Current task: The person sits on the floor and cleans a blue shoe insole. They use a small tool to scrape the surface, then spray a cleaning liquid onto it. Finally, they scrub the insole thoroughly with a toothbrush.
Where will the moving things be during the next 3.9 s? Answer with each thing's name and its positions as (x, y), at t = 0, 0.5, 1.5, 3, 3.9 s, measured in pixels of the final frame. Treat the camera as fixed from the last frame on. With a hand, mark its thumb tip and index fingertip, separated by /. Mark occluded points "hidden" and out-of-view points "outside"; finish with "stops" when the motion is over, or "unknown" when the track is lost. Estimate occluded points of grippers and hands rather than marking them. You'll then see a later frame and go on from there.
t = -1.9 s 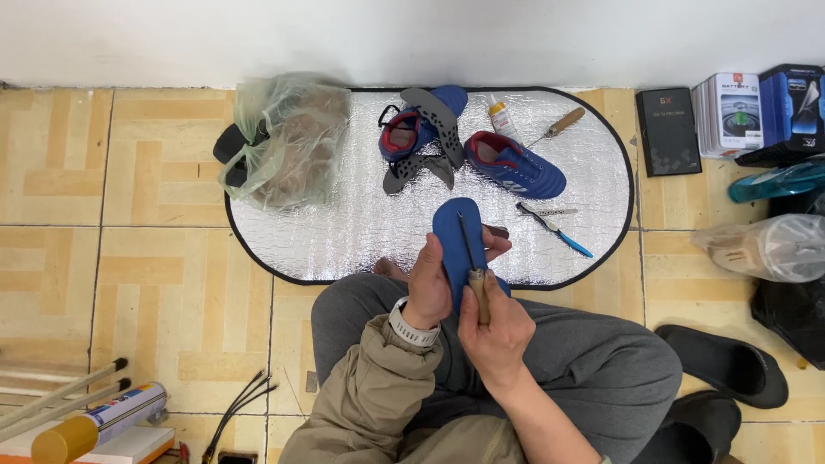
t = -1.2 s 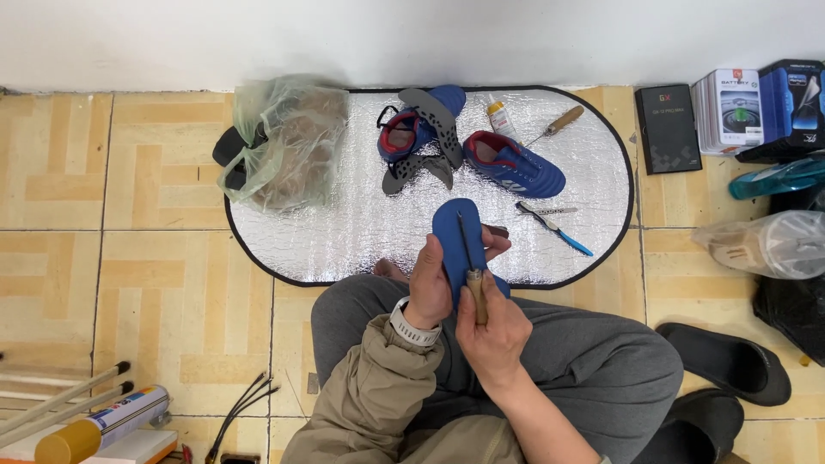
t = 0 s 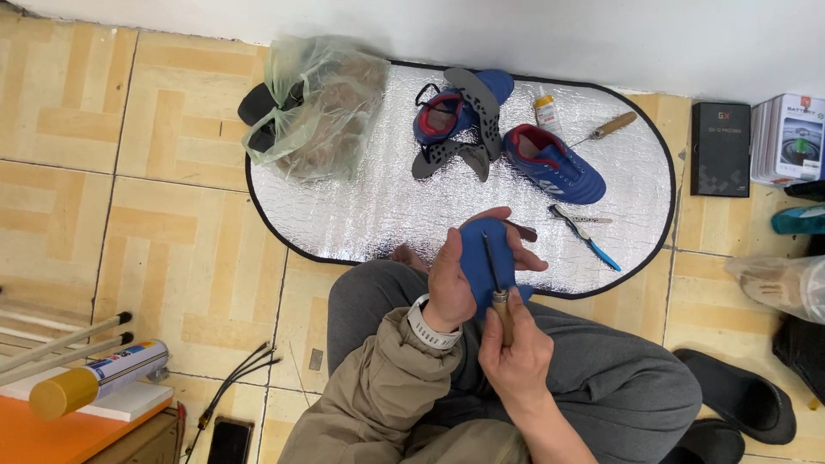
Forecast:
blue shoe insole: (489, 264) (492, 267) (498, 268) (504, 266) (505, 267)
left hand: (451, 231)/(506, 207) (453, 231)/(509, 210) (461, 239)/(520, 220) (471, 248)/(522, 221) (471, 250)/(519, 219)

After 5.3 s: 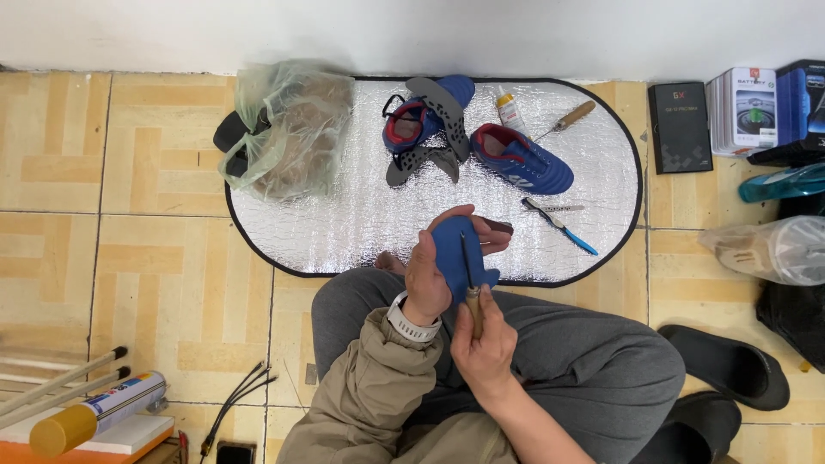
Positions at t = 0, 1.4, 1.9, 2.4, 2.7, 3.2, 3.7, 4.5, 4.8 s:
blue shoe insole: (460, 258) (466, 257) (472, 262) (477, 257) (479, 256) (479, 256) (485, 259) stops
left hand: (420, 233)/(469, 205) (433, 230)/(481, 212) (435, 230)/(485, 214) (444, 234)/(491, 211) (444, 235)/(491, 210) (446, 233)/(487, 207) (452, 235)/(492, 208) stops
right hand: (465, 307)/(487, 288) (467, 308)/(485, 288) (461, 319)/(480, 297) (466, 311)/(486, 293) (465, 312)/(484, 292) (460, 323)/(478, 302) (461, 316)/(482, 294) (464, 316)/(484, 296) (462, 321)/(482, 301)

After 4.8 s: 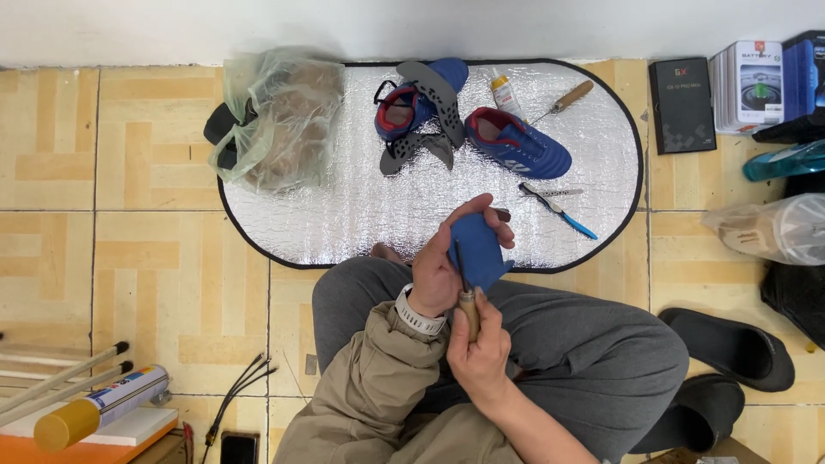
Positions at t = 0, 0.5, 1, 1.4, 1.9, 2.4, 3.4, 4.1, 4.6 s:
blue shoe insole: (478, 251) (485, 265) (471, 260) (487, 280) (513, 299) (443, 225) (506, 273) (494, 309) (487, 311)
wooden-handled scraping tool: (465, 295) (469, 310) (526, 334) (549, 295) (602, 319) (541, 237) (546, 255) hidden hidden
blue and white toothbrush: (558, 211) (558, 211) (558, 211) (558, 211) (558, 211) (558, 211) (554, 280) (546, 280) (561, 276)
left hand: (449, 227)/(488, 198) (455, 223)/(500, 202) (425, 201)/(471, 178) (426, 187)/(475, 163) (469, 215)/(471, 196) (405, 187)/(458, 192) (490, 217)/(537, 239) (481, 248)/(528, 257) (474, 248)/(523, 257)
right hand: (459, 313)/(479, 293) (463, 328)/(482, 305) (514, 342)/(542, 320) (552, 311)/(535, 285) (586, 326)/(582, 300) (541, 246)/(542, 240) (571, 299)/(571, 297) (551, 290)/(552, 290) (567, 273)/(566, 266)

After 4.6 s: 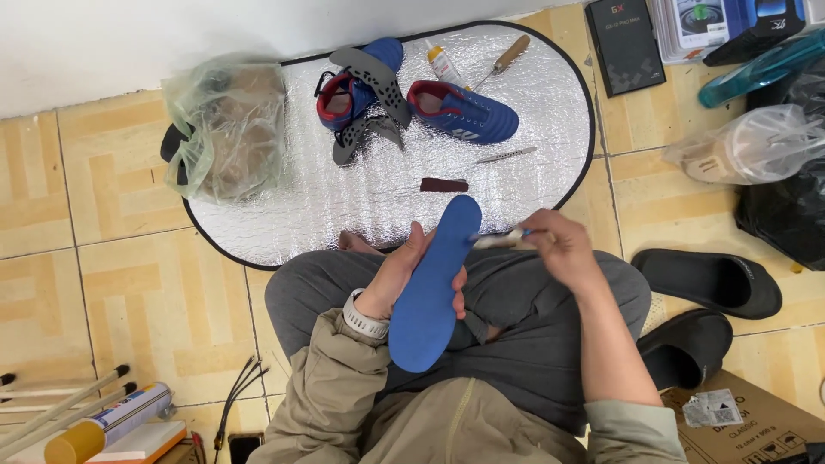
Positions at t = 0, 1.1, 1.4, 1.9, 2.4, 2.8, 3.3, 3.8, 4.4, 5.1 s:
blue shoe insole: (434, 284) (437, 296) (448, 296) (440, 206) (457, 176) (442, 203) (434, 217) (426, 214) (433, 205) (431, 168)
blue and white toothbrush: (516, 237) (543, 199) (543, 179) (514, 182) stops
teal spray bottle: (767, 71) (767, 71) (767, 71) (767, 71) (744, 60) (524, 201) (506, 211) (495, 203) (597, 147) (772, 56)
left hand: (410, 223)/(465, 224) (417, 232)/(475, 231) (431, 238)/(488, 238) (414, 152)/(466, 163) (420, 137)/(480, 146) (407, 167)/(464, 161) (397, 177)/(456, 170) (382, 173)/(452, 173) (387, 171)/(450, 170) (393, 152)/(445, 139)
right hand: (523, 234)/(521, 227) (555, 218)/(554, 213) (553, 205)/(552, 201) (800, 55)/outside (728, 48)/outside (506, 221)/(492, 180) (485, 227)/(473, 184) (485, 222)/(469, 180) (590, 131)/(613, 99) (809, 33)/outside

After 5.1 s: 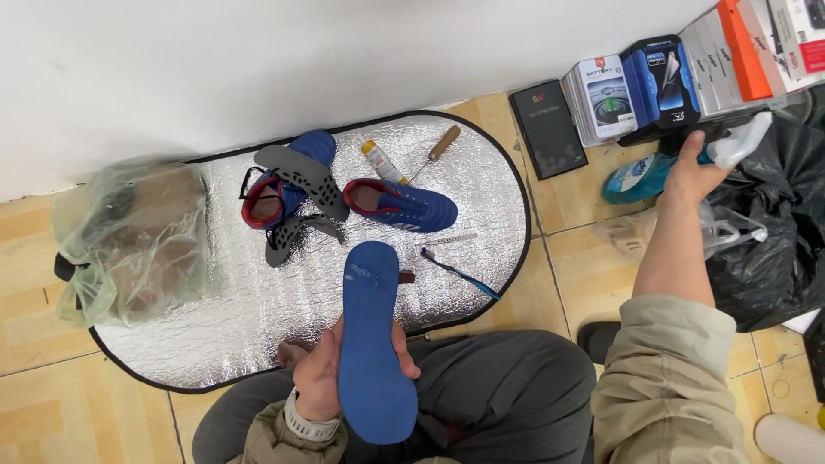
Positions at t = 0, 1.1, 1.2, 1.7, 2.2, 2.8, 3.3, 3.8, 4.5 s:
blue shoe insole: (373, 342) (364, 344) (366, 339) (366, 364) (368, 391) (380, 401) (376, 395) (373, 415) (381, 412)
blue and white toothbrush: (460, 275) (460, 275) (460, 275) (460, 275) (472, 288) (432, 355) (423, 379) (467, 331) (435, 381)
teal spray bottle: (673, 168) (673, 159) (671, 157) (669, 195) stops
left hand: (329, 332)/(385, 302) (320, 338)/(380, 305) (324, 332)/(382, 300) (335, 333)/(384, 333) (331, 365)/(390, 368) (360, 382)/(389, 336) (350, 375)/(372, 322) (353, 392)/(384, 344) (359, 385)/(391, 349)
right hand: (697, 137)/(729, 138) (693, 138)/(727, 141) (686, 139)/(726, 139) (496, 265)/(508, 250) (486, 308)/(472, 298) (451, 369)/(450, 368) (442, 379)/(436, 386) (482, 323)/(477, 331) (449, 355)/(447, 373)

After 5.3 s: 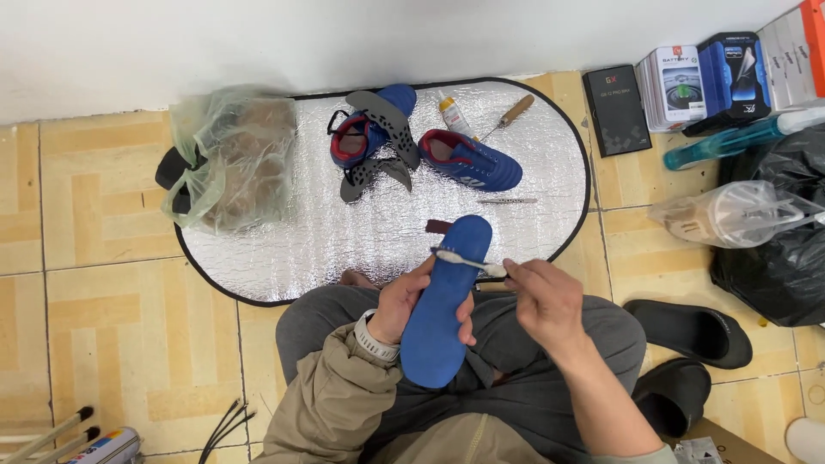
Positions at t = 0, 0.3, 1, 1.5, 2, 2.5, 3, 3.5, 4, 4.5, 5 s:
blue shoe insole: (443, 302) (446, 299) (449, 297) (444, 294) (444, 298) (447, 302) (445, 296) (447, 292) (456, 269) (433, 247) (424, 259)
blue and white toothbrush: (490, 268) (492, 276) (517, 253) (496, 294) (520, 252) (507, 258) (534, 248) (493, 259) (515, 251) (470, 271) (430, 275)
left hand: (428, 284)/(455, 245) (433, 292)/(459, 252) (434, 288)/(469, 250) (429, 283)/(457, 241) (431, 286)/(460, 243) (433, 286)/(462, 246) (427, 279)/(456, 238) (428, 280)/(463, 243) (421, 249)/(472, 235) (395, 224)/(460, 207) (361, 258)/(395, 189)
right hand: (510, 268)/(500, 268) (509, 278)/(502, 277) (537, 260)/(529, 257) (519, 282)/(509, 291) (540, 260)/(532, 257) (530, 263)/(518, 261) (545, 262)/(541, 256) (509, 267)/(502, 262) (524, 265)/(523, 256) (490, 293)/(489, 272) (457, 297)/(450, 280)

